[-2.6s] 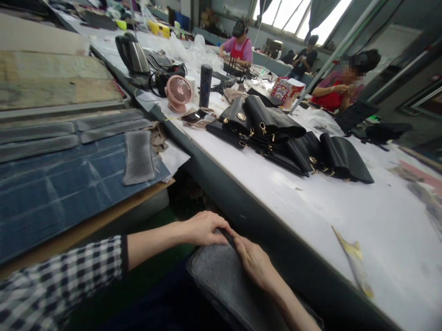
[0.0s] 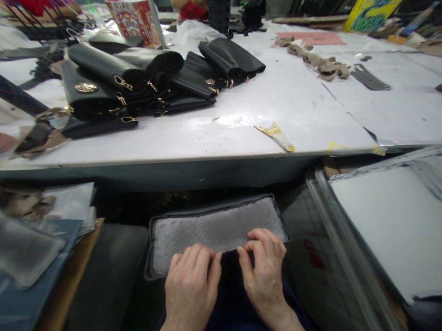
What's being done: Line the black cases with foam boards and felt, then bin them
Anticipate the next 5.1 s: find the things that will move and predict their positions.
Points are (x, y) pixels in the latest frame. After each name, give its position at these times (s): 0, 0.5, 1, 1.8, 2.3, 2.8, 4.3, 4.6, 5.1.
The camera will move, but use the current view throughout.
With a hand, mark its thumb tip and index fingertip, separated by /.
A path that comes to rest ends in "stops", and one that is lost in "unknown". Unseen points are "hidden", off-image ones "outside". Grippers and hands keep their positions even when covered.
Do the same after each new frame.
left hand: (216, 256)/(215, 265) (218, 253)/(213, 257) (220, 261)/(219, 262) (221, 254)/(215, 265) (222, 251)/(214, 261) (225, 254)/(238, 249) (255, 242)/(243, 242) (260, 244)/(259, 246) (263, 245)/(266, 248)
right hand: (244, 248)/(245, 252) (246, 244)/(245, 251) (248, 250)/(249, 256) (245, 246)/(246, 252) (246, 244)/(246, 250) (248, 249)/(278, 224) (281, 245)/(295, 224) (287, 249)/(283, 244) (285, 249)/(284, 248)

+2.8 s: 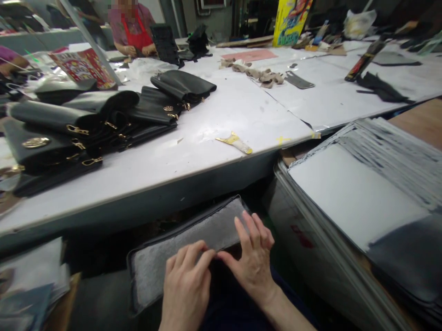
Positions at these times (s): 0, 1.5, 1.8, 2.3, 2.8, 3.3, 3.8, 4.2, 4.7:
black case with grey felt panel: (193, 243) (189, 242) (188, 250) (189, 254) (187, 253) (187, 253) (188, 250) (189, 251) (204, 242)
left hand: (201, 263)/(213, 253) (229, 242)/(219, 245) (233, 243)/(232, 245) (236, 243)/(239, 244) (235, 245)/(241, 248) (236, 242)/(241, 244) (236, 241)/(239, 242) (234, 241)/(234, 236) (239, 235)/(228, 228)
right hand: (221, 250)/(239, 220) (251, 237)/(259, 215) (254, 239)/(249, 236) (254, 239)/(252, 239) (252, 239)/(251, 240) (253, 239)/(249, 239) (254, 237)/(250, 238) (246, 237)/(254, 207) (247, 232)/(255, 216)

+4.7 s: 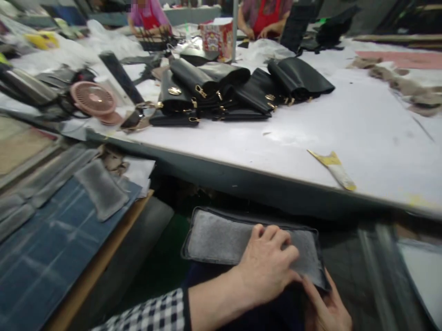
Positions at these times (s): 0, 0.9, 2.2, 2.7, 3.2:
black case with grey felt panel: (250, 245) (243, 251) (240, 237) (236, 243) (241, 245)
left hand: (305, 277)/(293, 259) (199, 262)/(198, 261) (184, 233)/(205, 235) (176, 229)/(192, 218) (181, 230)/(192, 217)
right hand: (306, 276)/(316, 263) (218, 288)/(217, 270) unknown

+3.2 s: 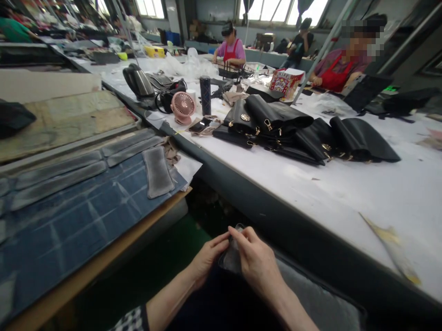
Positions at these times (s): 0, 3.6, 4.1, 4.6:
black case with grey felt panel: (290, 285) (300, 315) (300, 313) (310, 311)
yellow notched scraper tool: (392, 246) outside hidden hidden
left hand: (229, 241)/(235, 232) outside outside outside
right hand: (244, 245)/(229, 229) outside unknown

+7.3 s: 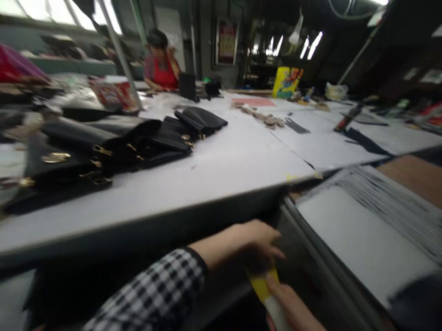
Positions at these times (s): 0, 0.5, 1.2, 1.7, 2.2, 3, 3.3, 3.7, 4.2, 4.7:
black case with grey felt panel: (221, 299) (210, 301) (224, 292) (229, 289) (232, 282) (224, 292) (218, 303) (196, 306) (184, 309) (173, 317)
yellow notched scraper tool: hidden outside (275, 252) (289, 263) (264, 237) (266, 248) (263, 247) (200, 251) (154, 272) (131, 284)
left hand: (289, 257)/(287, 243) (252, 241)/(252, 242) (254, 243)/(255, 243) (255, 244)/(248, 231) (255, 241)/(246, 226) (255, 242)/(249, 251) (226, 248)/(224, 236) outside/(131, 310) (122, 329)/(132, 303) (118, 330)/(114, 306)

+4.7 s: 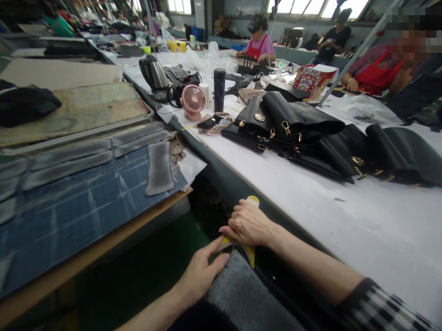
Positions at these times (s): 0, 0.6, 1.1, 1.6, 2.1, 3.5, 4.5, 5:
black case with grey felt panel: (259, 305) (265, 314) (265, 329) outside outside outside outside outside
yellow notched scraper tool: (245, 234) (253, 253) (260, 271) (289, 287) outside outside outside outside
left hand: (229, 253)/(229, 231) (231, 257)/(238, 243) (242, 249)/(250, 246) (243, 245)/(251, 246) (226, 270)/(233, 244) (238, 250)/(249, 250) (269, 288)/(264, 254) (272, 291)/(278, 254)
right hand: (220, 230)/(237, 231) (229, 236)/(245, 246) (245, 245)/(256, 263) (274, 270)/(286, 288) outside (203, 301)/(184, 301) (216, 311)/(191, 323) outside

